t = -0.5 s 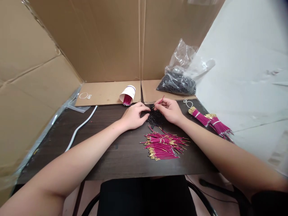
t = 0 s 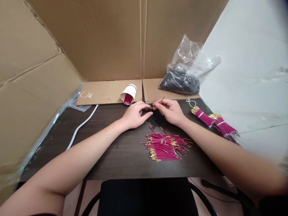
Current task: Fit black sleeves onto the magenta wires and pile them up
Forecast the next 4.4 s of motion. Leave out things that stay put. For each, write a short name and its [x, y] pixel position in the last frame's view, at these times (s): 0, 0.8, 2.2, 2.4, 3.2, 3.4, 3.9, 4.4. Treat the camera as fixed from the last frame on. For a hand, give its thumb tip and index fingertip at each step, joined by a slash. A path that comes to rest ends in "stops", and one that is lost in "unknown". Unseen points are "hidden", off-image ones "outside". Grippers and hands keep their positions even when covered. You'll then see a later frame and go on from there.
magenta wire with gold tip: [158, 103] [154, 107] [154, 106] [156, 104] stops
left hand: [152, 113]/[152, 110] [150, 109]/[149, 112] [149, 109]/[147, 112] [146, 108]/[146, 110] [147, 110]/[147, 111] [147, 107]/[147, 108] stops
right hand: [154, 104]/[153, 107] [156, 104]/[157, 106] [157, 103]/[159, 106] [161, 100]/[163, 103] [162, 101]/[162, 104] [162, 101]/[162, 103] stops

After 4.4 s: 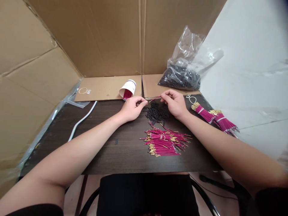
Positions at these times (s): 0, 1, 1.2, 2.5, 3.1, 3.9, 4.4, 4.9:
magenta wire with gold tip: [155, 100] [152, 98] [153, 98] [159, 95] [155, 95] stops
magenta wire with gold tip: hidden hidden hidden hidden hidden hidden [149, 125] [157, 111]
small black sleeve: [148, 101] [148, 99] [148, 99] [158, 90] stops
left hand: [147, 102]/[146, 105] [147, 100]/[147, 103] [146, 99]/[147, 102] [147, 108]/[147, 108] [144, 108]/[146, 106] [146, 110]/[147, 108] [145, 109]/[146, 109] [148, 109]/[149, 110]
right hand: [161, 95]/[162, 98] [157, 97]/[159, 101] [158, 97]/[159, 100] [163, 99]/[163, 100] [160, 106]/[160, 107] [152, 128]/[156, 130] [150, 125]/[153, 128] [153, 102]/[157, 102]

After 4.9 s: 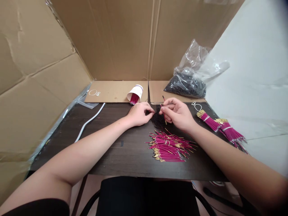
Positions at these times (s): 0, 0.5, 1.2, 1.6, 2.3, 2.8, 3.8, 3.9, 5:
magenta wire with gold tip: [164, 116] [160, 108] [160, 107] [160, 106] [160, 105] [160, 105] [159, 106] [159, 106] [162, 103]
left hand: [153, 113]/[155, 114] [151, 109]/[151, 110] [152, 110]/[154, 109] [153, 110]/[154, 109] [154, 107]/[154, 105] [154, 108]/[154, 106] [155, 108]/[154, 106] [155, 108]/[154, 106] [153, 109]/[152, 102]
right hand: [160, 107]/[164, 107] [162, 106]/[163, 103] [163, 105]/[165, 104] [163, 104]/[165, 104] [163, 104]/[166, 105] [161, 105]/[165, 105] [162, 106]/[163, 106] [162, 106]/[164, 106] [166, 104]/[166, 104]

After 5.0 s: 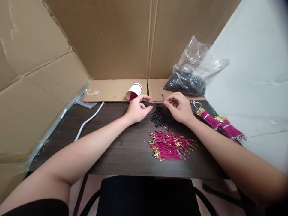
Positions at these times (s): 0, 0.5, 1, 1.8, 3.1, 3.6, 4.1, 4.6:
magenta wire with gold tip: [161, 101] [169, 98] [167, 100] stops
magenta wire with gold tip: hidden hidden hidden hidden hidden hidden [166, 129] [159, 108]
small black sleeve: [155, 102] [164, 96] stops
left hand: [152, 107]/[151, 101] [151, 111]/[152, 107] [153, 112]/[153, 108] [154, 113]/[153, 111] [158, 111]/[157, 112] [157, 111]/[157, 110] [157, 110]/[156, 110] [155, 108]/[154, 109]
right hand: [165, 102]/[166, 103] [172, 98]/[173, 100] [169, 102]/[169, 103] [168, 107]/[170, 110] [161, 117]/[166, 117] [170, 133]/[177, 134] [171, 129]/[173, 132] [163, 111]/[163, 110]

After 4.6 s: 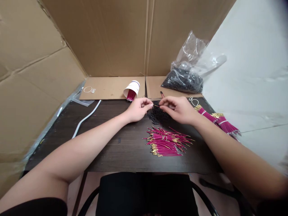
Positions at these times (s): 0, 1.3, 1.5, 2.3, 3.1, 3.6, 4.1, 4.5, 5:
magenta wire with gold tip: [157, 106] [156, 106] [156, 106] [156, 107] [156, 107] [157, 107] [156, 108] [157, 107] [168, 95]
small black sleeve: [153, 105] [154, 106] [154, 106] [154, 106] [154, 106] [153, 107] [153, 107] [153, 107] [164, 91]
right hand: [161, 108]/[160, 107] [160, 106]/[159, 107] [160, 106]/[158, 107] [160, 106]/[156, 108] [159, 107]/[158, 108] [161, 107]/[161, 109] [161, 107]/[161, 110] [162, 107]/[163, 108] [171, 97]/[172, 101]

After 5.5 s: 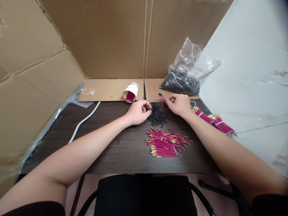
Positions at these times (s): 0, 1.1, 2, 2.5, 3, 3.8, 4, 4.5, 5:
magenta wire with gold tip: hidden hidden hidden hidden hidden hidden [168, 129] [163, 111] [160, 103]
left hand: [150, 112]/[150, 110] [150, 112]/[151, 111] [151, 112]/[151, 111] [151, 111]/[151, 111] [157, 114]/[155, 117] [154, 114]/[153, 115] [154, 114]/[152, 116] [153, 110]/[152, 112] [152, 108]/[151, 110]
right hand: [165, 99]/[167, 103] [170, 109]/[171, 111] [171, 110]/[173, 111] [168, 111]/[171, 113] [157, 115]/[156, 115] [170, 129]/[174, 131] [172, 127]/[174, 129] [162, 102]/[162, 100] [166, 96]/[169, 95]

